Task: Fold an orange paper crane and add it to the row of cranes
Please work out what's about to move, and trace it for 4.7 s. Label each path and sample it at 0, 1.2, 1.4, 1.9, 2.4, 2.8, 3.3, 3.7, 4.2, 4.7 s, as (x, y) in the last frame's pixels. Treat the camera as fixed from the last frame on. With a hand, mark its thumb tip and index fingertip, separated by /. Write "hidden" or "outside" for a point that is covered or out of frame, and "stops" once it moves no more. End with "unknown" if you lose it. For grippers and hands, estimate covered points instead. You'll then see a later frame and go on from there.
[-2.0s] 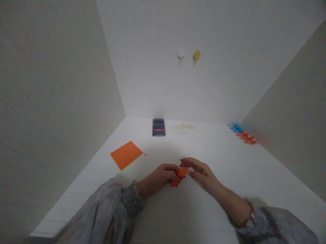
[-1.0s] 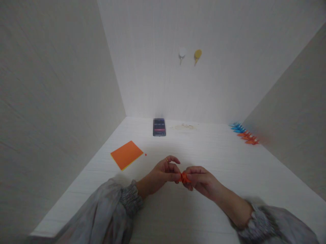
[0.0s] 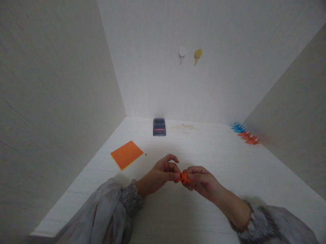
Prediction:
orange paper crane: (184, 178) (184, 177) (184, 177) (185, 175) (184, 174) (183, 173) (183, 173) (182, 170) (179, 163) (182, 160)
left hand: (180, 176)/(177, 163) (180, 177)/(181, 163) (178, 170)/(181, 163) (175, 169)/(178, 158) (174, 164)/(178, 161) (178, 171)/(179, 163) (178, 171)/(179, 161) (177, 168)/(178, 160) (178, 163)/(175, 158) (181, 166)/(176, 157)
right hand: (189, 176)/(187, 178) (189, 176)/(186, 178) (190, 175)/(188, 178) (190, 174)/(188, 177) (191, 174)/(188, 177) (188, 168)/(188, 177) (192, 170)/(190, 174) (192, 165)/(191, 173) (191, 160)/(190, 157) (186, 164)/(187, 162)

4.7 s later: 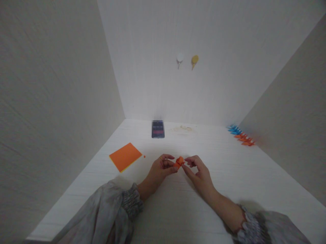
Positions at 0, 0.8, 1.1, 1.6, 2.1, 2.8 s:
orange paper crane: (180, 162) (181, 164) (182, 164) (175, 178) (175, 178) (211, 153)
left hand: (179, 168)/(174, 159) (181, 175)/(177, 159) (179, 173)/(176, 157) (175, 169)/(176, 159) (175, 169)/(176, 160) (173, 162)/(173, 157)
right hand: (183, 165)/(184, 164) (187, 166)/(185, 166) (188, 167)/(185, 166) (183, 177)/(180, 177) (182, 178)/(179, 178) (216, 155)/(214, 156)

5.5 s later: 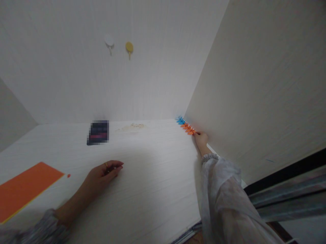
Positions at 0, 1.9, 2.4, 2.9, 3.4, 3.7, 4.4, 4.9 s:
orange paper crane: hidden (192, 133) (192, 133) (192, 133) (191, 132) (167, 139) (126, 172) (122, 179)
left hand: (121, 168)/(122, 165) (122, 168)/(123, 165) (122, 168)/(123, 165) (122, 169)/(123, 165) (122, 168)/(123, 165) (123, 167)/(125, 165) (117, 163)/(115, 162) (121, 166)/(116, 158)

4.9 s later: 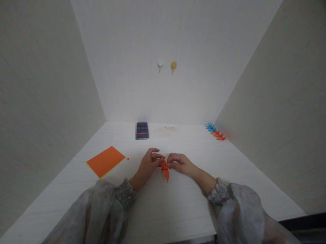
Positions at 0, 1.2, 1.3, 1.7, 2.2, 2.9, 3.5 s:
orange paper crane: (165, 169) (175, 155) (185, 147) (221, 143) (224, 142) stops
left hand: (164, 158)/(159, 152) (163, 157)/(161, 153) (163, 158)/(161, 154) (164, 159)/(163, 156) stops
right hand: (167, 166)/(168, 167) (177, 153)/(177, 154) (188, 147)/(187, 148) (222, 143)/(223, 142) (226, 142)/(228, 141) stops

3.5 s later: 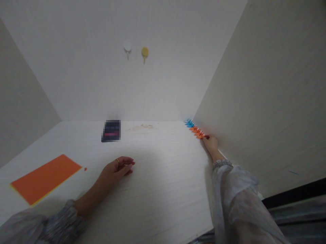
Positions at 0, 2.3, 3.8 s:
left hand: (132, 165)/(132, 161) (132, 165)/(132, 162) (102, 171)/(107, 166)
right hand: (203, 137)/(205, 137) (204, 137)/(205, 135) (121, 161)/(117, 162)

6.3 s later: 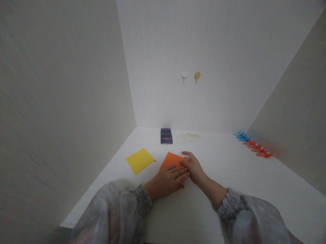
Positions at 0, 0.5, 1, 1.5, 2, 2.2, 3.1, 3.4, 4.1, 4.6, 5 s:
orange paper sheet: (173, 165) (178, 170) (178, 167) (181, 170) (180, 170) (180, 170) (182, 172) (182, 172) (182, 174) (182, 167) (183, 164)
left hand: (183, 183)/(190, 175) (186, 181)/(186, 183) (183, 174)/(183, 175) (179, 171)/(178, 172) (178, 168)/(176, 167) (178, 169)/(173, 159) (180, 172)/(175, 167) (180, 173)/(175, 166) (179, 173)/(176, 166) (177, 162)/(177, 163) (178, 161)/(177, 160)
right hand: (181, 160)/(182, 153) (184, 161)/(183, 157) (183, 174)/(182, 174) (187, 170)/(191, 175) (185, 170)/(187, 170) (186, 170)/(188, 171) (189, 170)/(187, 170) (187, 172)/(189, 171) (188, 174)/(186, 172) (188, 163)/(187, 163) (190, 159)/(189, 160)

